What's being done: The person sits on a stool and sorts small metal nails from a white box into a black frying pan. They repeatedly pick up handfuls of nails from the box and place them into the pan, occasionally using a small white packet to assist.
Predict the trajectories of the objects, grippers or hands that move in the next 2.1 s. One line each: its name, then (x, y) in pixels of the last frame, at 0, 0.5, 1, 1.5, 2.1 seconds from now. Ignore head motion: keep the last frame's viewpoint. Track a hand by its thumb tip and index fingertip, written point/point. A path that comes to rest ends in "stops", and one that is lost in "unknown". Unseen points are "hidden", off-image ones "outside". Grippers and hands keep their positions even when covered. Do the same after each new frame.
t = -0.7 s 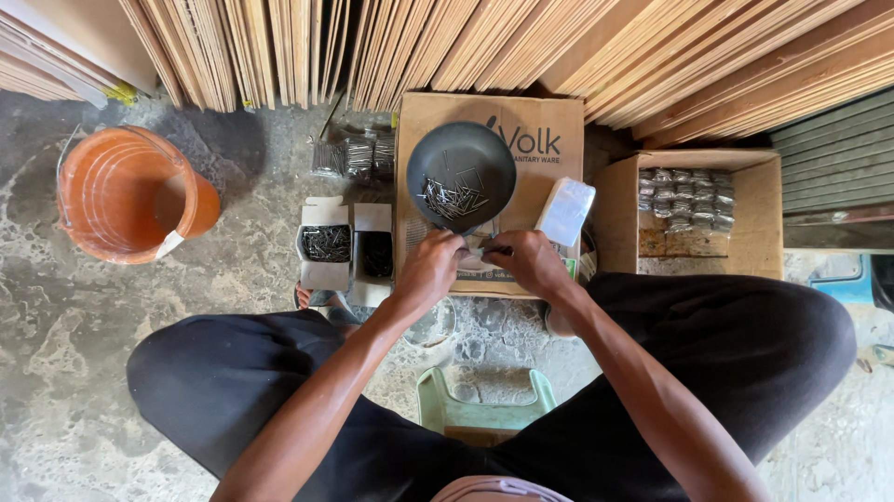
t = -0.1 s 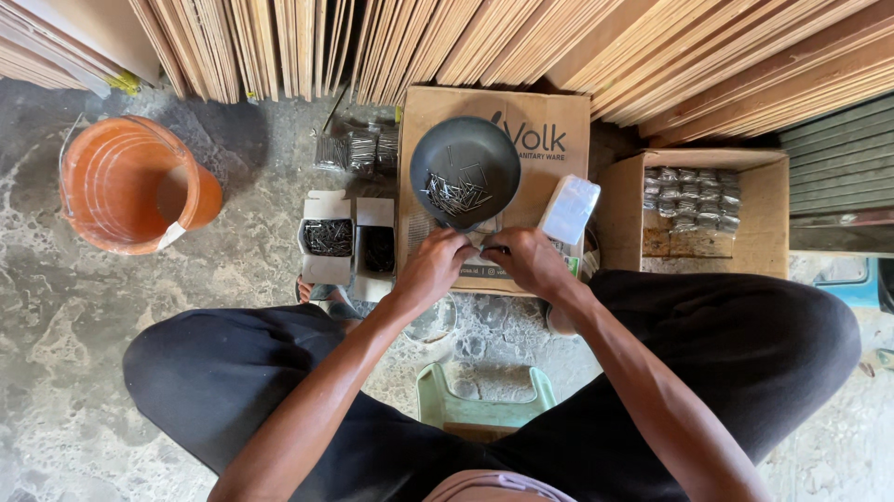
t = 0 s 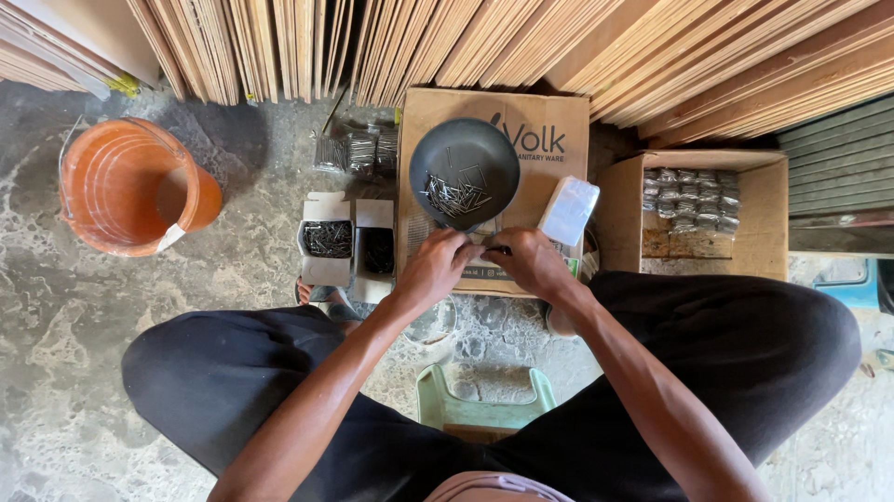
left hand: (475, 255)/(470, 257) (471, 257)/(467, 260) (468, 263)/(470, 264) (482, 268)/(478, 266) (478, 274)/(474, 268)
right hand: (484, 256)/(482, 251) (480, 266)/(485, 257) (480, 265)/(486, 264) (479, 277)/(486, 266) (487, 277)/(489, 263)

